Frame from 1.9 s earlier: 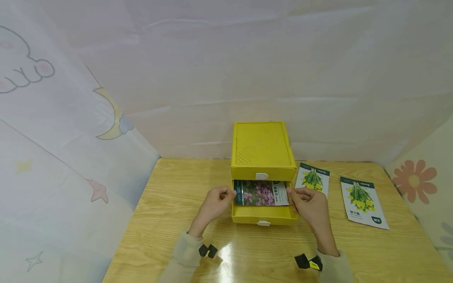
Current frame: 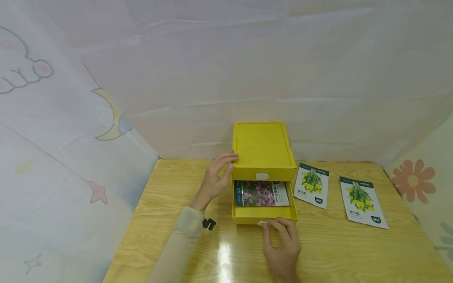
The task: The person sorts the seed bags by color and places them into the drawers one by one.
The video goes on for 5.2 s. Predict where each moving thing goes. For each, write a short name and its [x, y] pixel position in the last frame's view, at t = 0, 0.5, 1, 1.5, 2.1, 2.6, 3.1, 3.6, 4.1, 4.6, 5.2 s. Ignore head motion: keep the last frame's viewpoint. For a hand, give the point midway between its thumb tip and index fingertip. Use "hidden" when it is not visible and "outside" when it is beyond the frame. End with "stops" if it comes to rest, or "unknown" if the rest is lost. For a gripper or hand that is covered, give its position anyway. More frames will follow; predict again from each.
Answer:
yellow plastic drawer: [265, 211] [264, 212] [265, 211] [264, 209] [264, 207] [263, 204] [263, 202] [263, 200] [263, 197] [262, 194] [263, 192]
right hand: [270, 224] [264, 228] [264, 227] [264, 224] [263, 220] [264, 217] [264, 213] [263, 209] [263, 205] [263, 201] [263, 196]

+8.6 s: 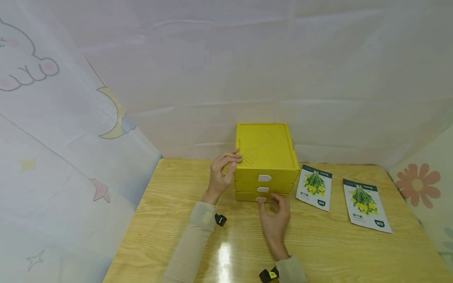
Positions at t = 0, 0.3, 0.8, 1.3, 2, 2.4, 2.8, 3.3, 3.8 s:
right hand: [269, 199] [268, 201] [268, 200] [269, 200] [270, 201] [270, 204] [270, 208] [271, 211] [272, 215]

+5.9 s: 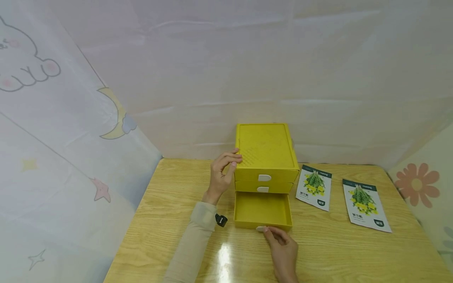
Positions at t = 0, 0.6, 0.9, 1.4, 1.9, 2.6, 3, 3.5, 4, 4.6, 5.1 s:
right hand: [271, 228] [271, 233] [271, 236] [272, 238] [274, 240] [292, 246] [310, 239] [329, 217] [337, 201] [337, 184] [335, 179]

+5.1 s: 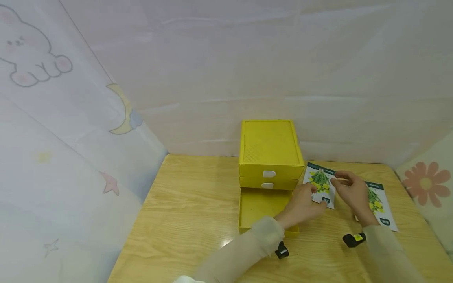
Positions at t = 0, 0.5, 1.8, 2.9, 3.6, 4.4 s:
yellow flower seed bag: [320, 183] [320, 184] [318, 185] [332, 194] [346, 206] [348, 209]
left hand: [328, 198] [324, 198] [324, 200] [324, 201] [330, 207] [327, 208]

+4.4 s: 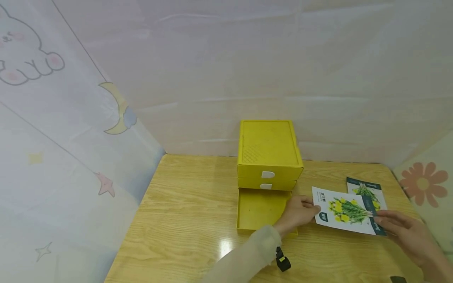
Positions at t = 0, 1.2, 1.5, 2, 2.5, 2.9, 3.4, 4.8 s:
yellow flower seed bag: [348, 211] [332, 214] [324, 213] [316, 214] [306, 213] [300, 213] [292, 212] [277, 212]
left hand: [326, 209] [306, 211] [299, 212] [290, 213] [281, 213] [275, 213] [268, 211] [257, 220]

